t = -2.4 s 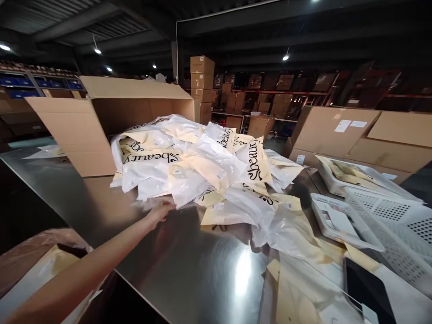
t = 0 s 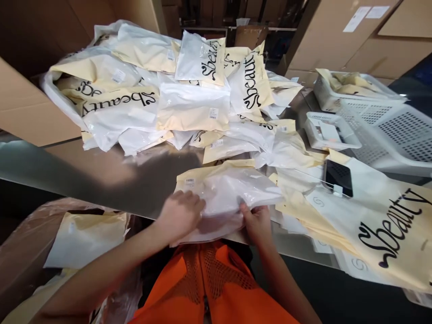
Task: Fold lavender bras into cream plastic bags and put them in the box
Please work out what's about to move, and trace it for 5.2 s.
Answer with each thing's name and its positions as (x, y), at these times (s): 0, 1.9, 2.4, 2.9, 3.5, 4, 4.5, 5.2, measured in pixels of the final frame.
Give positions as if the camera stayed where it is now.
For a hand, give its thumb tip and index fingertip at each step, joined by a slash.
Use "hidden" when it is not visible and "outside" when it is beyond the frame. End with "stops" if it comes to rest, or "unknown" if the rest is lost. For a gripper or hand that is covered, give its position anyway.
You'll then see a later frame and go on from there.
cream and frosted plastic bag with barcode label: (226, 200) (79, 159) (106, 176) (100, 182) stops
lavender bra with white tags: hidden hidden hidden (206, 203) (222, 200) (206, 196) (202, 206) (214, 193)
left hand: (197, 205)/(196, 210) outside/(2, 190) (143, 177)/(132, 175) (195, 216)/(192, 212) (229, 232)/(229, 211) (165, 175)/(176, 171) (178, 207)/(178, 209) (201, 181)/(200, 186)

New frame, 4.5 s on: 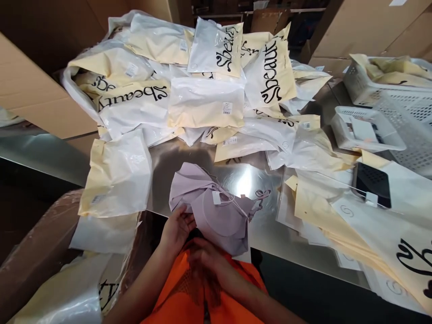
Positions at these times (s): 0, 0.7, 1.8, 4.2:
lavender bra with white tags: (213, 207) (226, 194) (230, 195) (243, 205)
left hand: (188, 207)/(187, 208) (212, 181)/(211, 186) (129, 188)/(122, 191) (238, 222)/(239, 212)
right hand: (203, 251)/(194, 241) (265, 195)/(263, 195) (324, 214)/(341, 213) (344, 221)/(386, 201)

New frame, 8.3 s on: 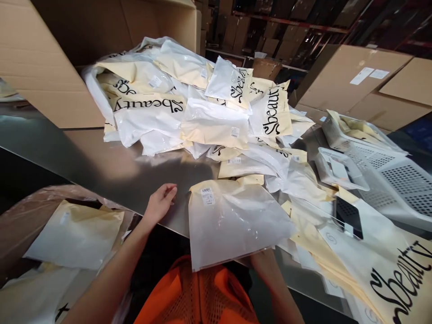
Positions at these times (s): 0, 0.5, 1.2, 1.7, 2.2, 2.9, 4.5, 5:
cream and frosted plastic bag with barcode label: (236, 221) (235, 221) (255, 238) (246, 233) (225, 226) (219, 226) (190, 200) (184, 203)
left hand: (179, 189)/(178, 190) (189, 191)/(183, 201) (242, 178)/(238, 184) (206, 177)/(203, 183) unknown
right hand: (246, 241)/(242, 239) (238, 249)/(228, 253) (280, 271)/(269, 282) (288, 250)/(288, 267) (263, 233)/(264, 249) unknown

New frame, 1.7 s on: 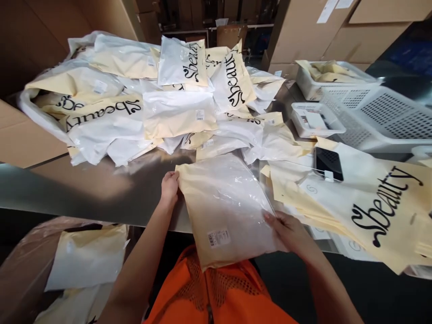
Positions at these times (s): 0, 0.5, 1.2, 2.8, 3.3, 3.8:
cream and frosted plastic bag with barcode label: (226, 209) (207, 209) (200, 211) (159, 196) (161, 201) (155, 196)
right hand: (265, 213)/(270, 227) (242, 204)/(248, 218) unknown

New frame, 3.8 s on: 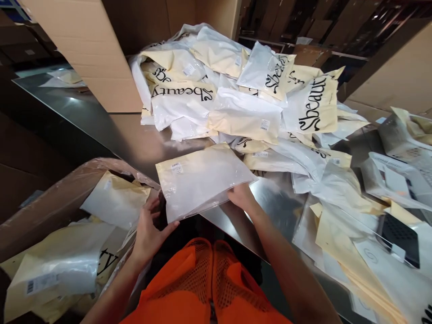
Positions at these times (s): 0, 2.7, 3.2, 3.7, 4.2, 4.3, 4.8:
cream and frosted plastic bag with green sticker: (300, 157) (300, 157) (298, 154) (325, 123) (218, 183) (218, 189) (219, 189)
right hand: (227, 185)/(222, 176) (388, 186)/(380, 189) (316, 151)/(319, 153) outside (256, 218)/(243, 218) (249, 228)/(237, 226) (256, 228)/(244, 226)

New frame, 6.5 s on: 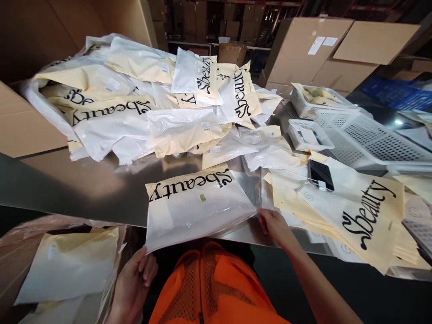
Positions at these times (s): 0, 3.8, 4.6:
lavender bra with tags: hidden (218, 197) (206, 202)
left hand: (145, 245)/(135, 271) (160, 208)/(160, 200) (151, 193)/(142, 192)
right hand: (262, 201)/(264, 221) (246, 194)/(240, 191) (241, 190)/(233, 187)

